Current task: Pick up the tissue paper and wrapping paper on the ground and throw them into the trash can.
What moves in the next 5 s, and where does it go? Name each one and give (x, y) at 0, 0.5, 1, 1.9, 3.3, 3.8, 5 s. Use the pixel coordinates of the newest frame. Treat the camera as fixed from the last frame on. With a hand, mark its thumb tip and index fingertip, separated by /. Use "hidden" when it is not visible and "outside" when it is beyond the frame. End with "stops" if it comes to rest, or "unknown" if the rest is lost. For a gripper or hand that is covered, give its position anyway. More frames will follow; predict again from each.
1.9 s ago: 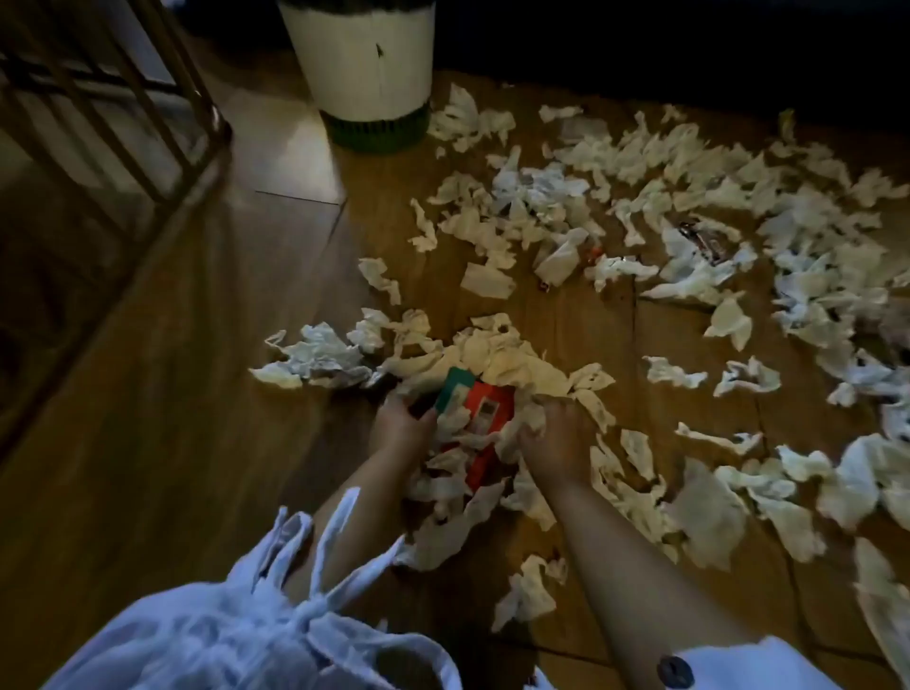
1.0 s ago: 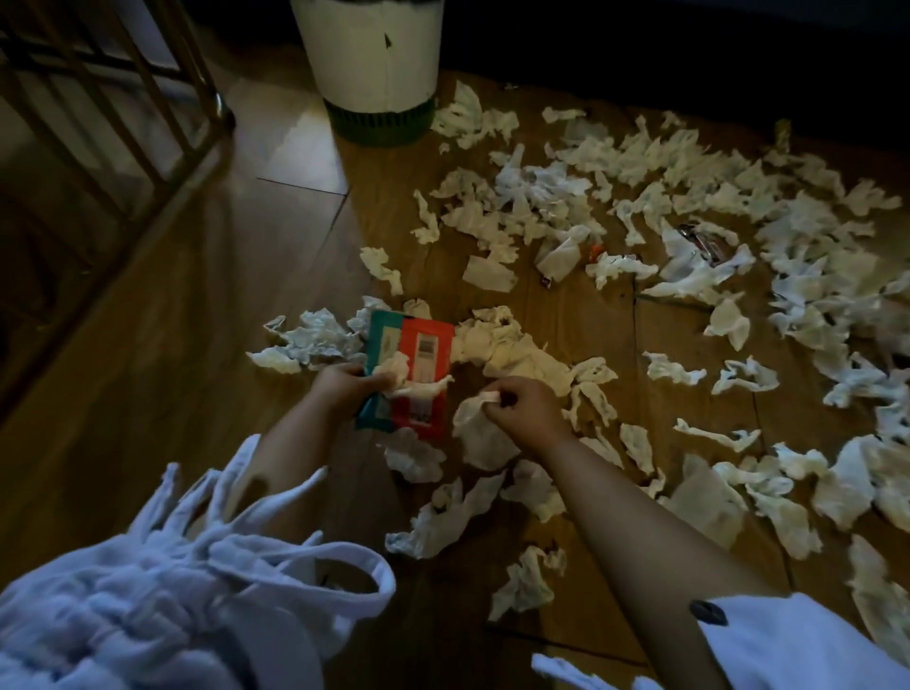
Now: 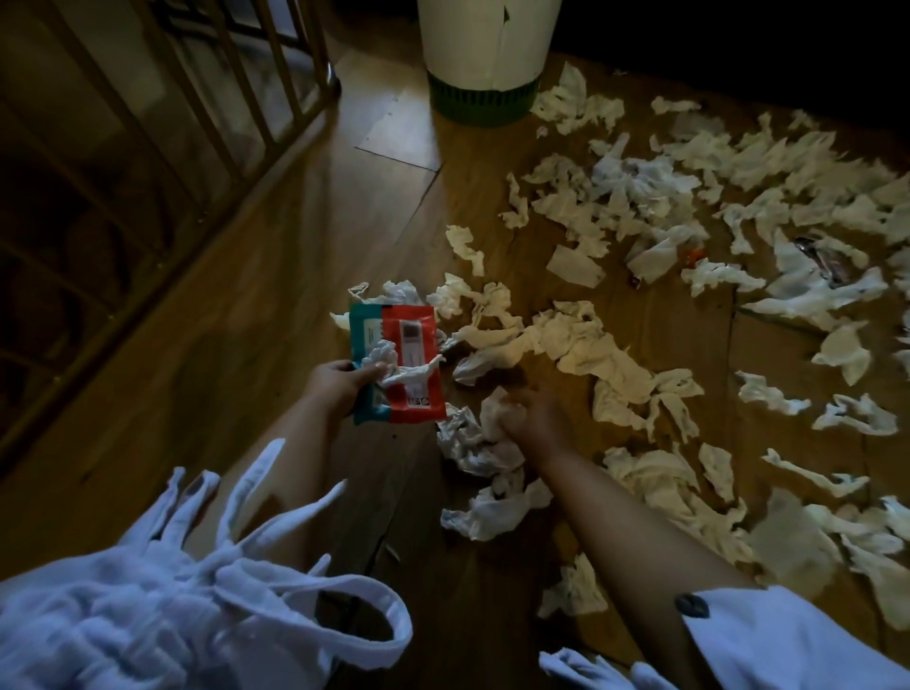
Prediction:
red and teal wrapper with tissue scrap: (397, 363) (401, 365) (378, 366) (427, 373) (494, 361) (544, 96) outside
bunch of white tissue: (481, 435) (476, 440) (474, 390) (551, 441) (605, 382) (737, 205) outside
left hand: (384, 368)/(376, 369) (390, 368)/(382, 368) (369, 371)/(362, 372) (417, 378)/(407, 378) (488, 363)/(481, 365) (527, 78)/(503, 130) outside
right hand: (498, 410)/(503, 391) (493, 417)/(492, 413) (476, 375)/(486, 359) (549, 428)/(560, 415) (602, 370)/(615, 362) (755, 142)/(779, 160) outside

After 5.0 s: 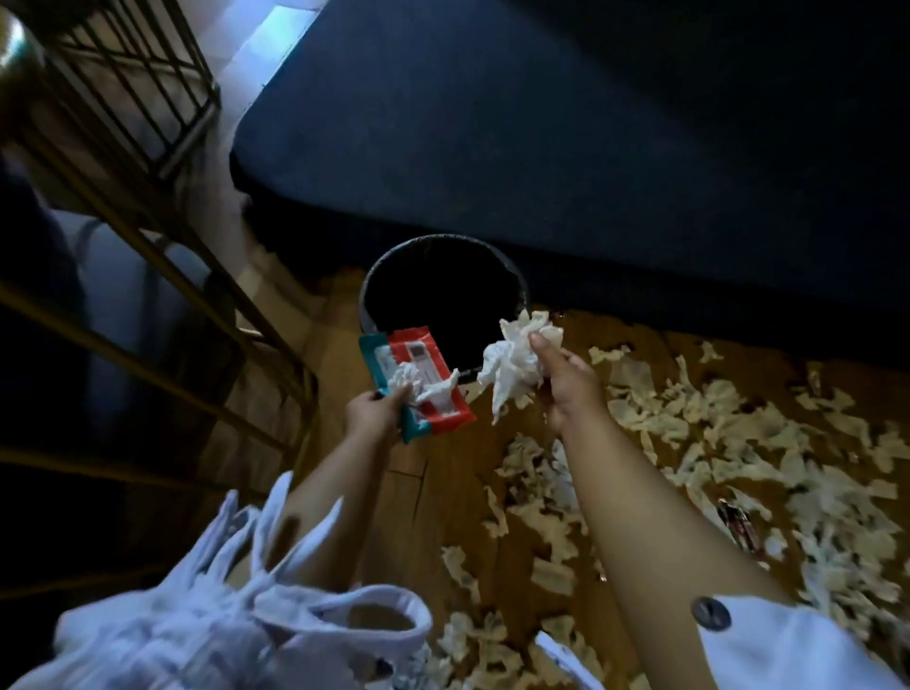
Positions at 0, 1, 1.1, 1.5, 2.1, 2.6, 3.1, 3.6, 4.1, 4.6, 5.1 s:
crumpled white tissue wad: (412, 677) (412, 677) (412, 677) (412, 677) (412, 677) (412, 677) (416, 681) (424, 649) (447, 658) (464, 675) (475, 669)
crumpled white tissue bunch: hidden hidden hidden (562, 657) (562, 657) (562, 657) (562, 657) (562, 657) (562, 657) (541, 644) (539, 674)
left hand: (411, 388)/(404, 393) (420, 350)/(419, 356) (428, 367)/(429, 369) (483, 600)/(483, 596) outside outside outside outside/(423, 653) outside/(446, 689) outside outside/(457, 650)
right hand: (526, 341)/(531, 348) (478, 315)/(480, 311) (483, 340)/(482, 331) (539, 591)/(537, 584) outside outside outside outside outside/(498, 676) (542, 663)/(555, 645) outside

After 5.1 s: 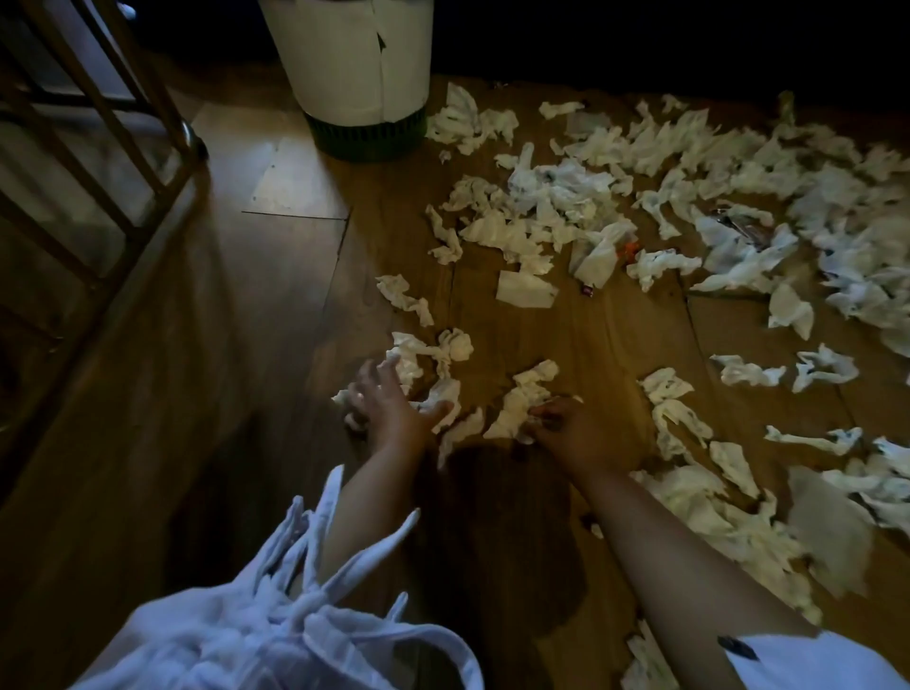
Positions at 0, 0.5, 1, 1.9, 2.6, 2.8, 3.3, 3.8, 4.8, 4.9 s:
crumpled white tissue wad: (434, 401) (457, 415) (454, 422) outside outside outside outside hidden hidden hidden
crumpled white tissue bunch: (522, 400) (522, 403) (534, 397) outside outside outside outside hidden hidden hidden
left hand: (447, 400)/(400, 353) (463, 414)/(450, 394) (461, 414)/(449, 405) unknown
right hand: (531, 423)/(533, 412) (533, 428)/(533, 413) (538, 418)/(544, 403) outside outside outside outside outside (545, 322)/(531, 321) (532, 365)/(524, 364)

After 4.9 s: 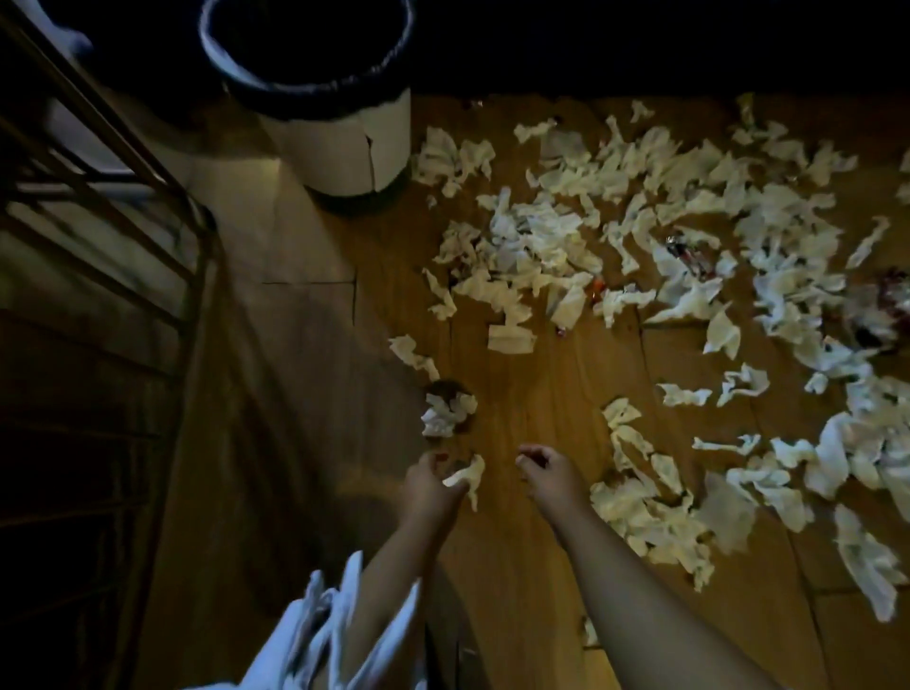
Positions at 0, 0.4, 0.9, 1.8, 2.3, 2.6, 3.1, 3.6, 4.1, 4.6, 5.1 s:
small white tissue wad: (448, 413) (448, 413) (464, 404) (578, 464) (596, 467) (607, 469) (564, 448) (520, 375) (455, 226) (321, 20) outside
large white tissue bunch: (653, 521) (653, 521) (653, 521) (663, 506) (689, 533) (682, 530) (647, 491) (625, 388) (586, 27) outside outside
left hand: (471, 475)/(450, 455) (474, 488)/(474, 454) (473, 408)/(468, 398) (576, 480)/(577, 457) (602, 484)/(575, 422) (616, 496)/(602, 441) (571, 464)/(556, 447) (530, 380)/(514, 372) (454, 205)/(451, 217) outside outside
right hand: (519, 453)/(513, 447) (497, 391)/(500, 384) (596, 422)/(601, 412) (669, 463)/(676, 453) (691, 501)/(700, 494) (678, 485)/(683, 476) (656, 458)/(667, 453) (642, 388)/(653, 387) (622, 159)/(641, 186) outside outside

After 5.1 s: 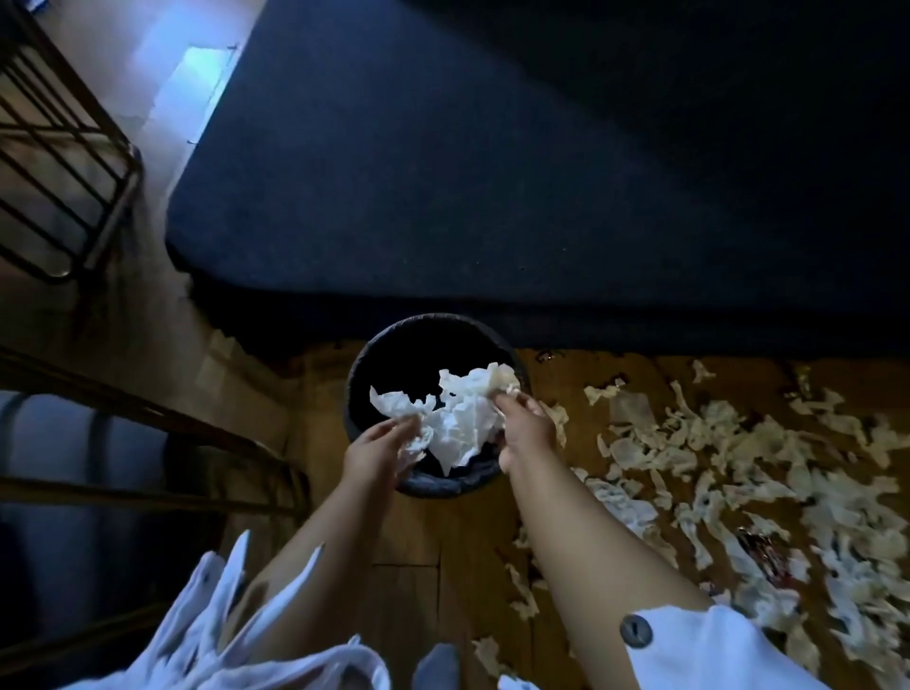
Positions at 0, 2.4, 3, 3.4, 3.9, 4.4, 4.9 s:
clump of white tissue scraps: hidden (543, 541) (543, 541) (547, 544) (546, 530) (552, 530) (587, 585)
bunch of flat and crumpled tissue: hidden (581, 662) (593, 634) (589, 615) (633, 617) stops
left hand: (416, 428)/(413, 425) (505, 641)/(498, 629) (542, 599)/(535, 586) (563, 581)/(549, 562) (591, 573)/(563, 539) (611, 574)/(583, 534) (585, 582)/(581, 569)
right hand: (486, 393)/(501, 389) (583, 678)/(578, 672) (596, 645)/(594, 629) (599, 621)/(596, 602) (635, 631)/(636, 626) (638, 636)/(634, 628) (639, 638)/(635, 629)

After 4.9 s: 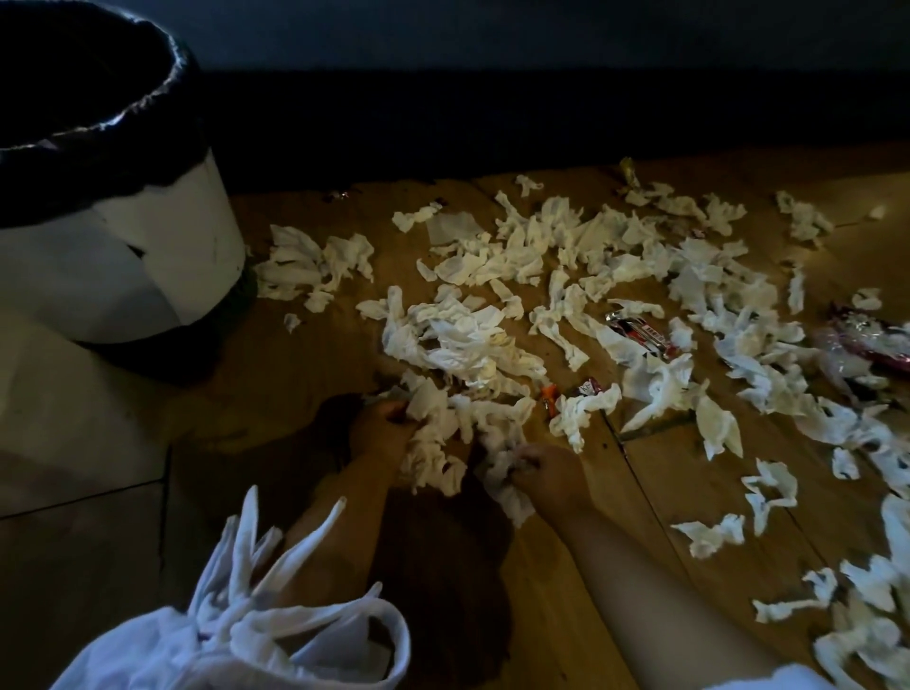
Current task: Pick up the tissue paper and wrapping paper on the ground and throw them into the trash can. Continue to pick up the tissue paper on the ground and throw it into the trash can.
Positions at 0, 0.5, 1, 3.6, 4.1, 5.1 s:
clump of white tissue scraps: (431, 434) (391, 336) (75, 37) hidden hidden hidden
bunch of flat and crumpled tissue: (502, 452) (490, 347) (214, 17) hidden hidden hidden
small orange candy wrapper: (550, 397) hidden hidden hidden (422, 344) (177, 44)
loose white tissue bunch: (452, 337) hidden hidden (469, 325) (524, 379) (297, 78)
left hand: (416, 417)/(413, 408) (359, 309)/(348, 290) outside unknown
right hand: (512, 471)/(507, 464) (503, 371)/(523, 362) (188, 7)/(242, 46) (489, 344)/(490, 334) (530, 402)/(536, 394) (312, 90)/(329, 72)

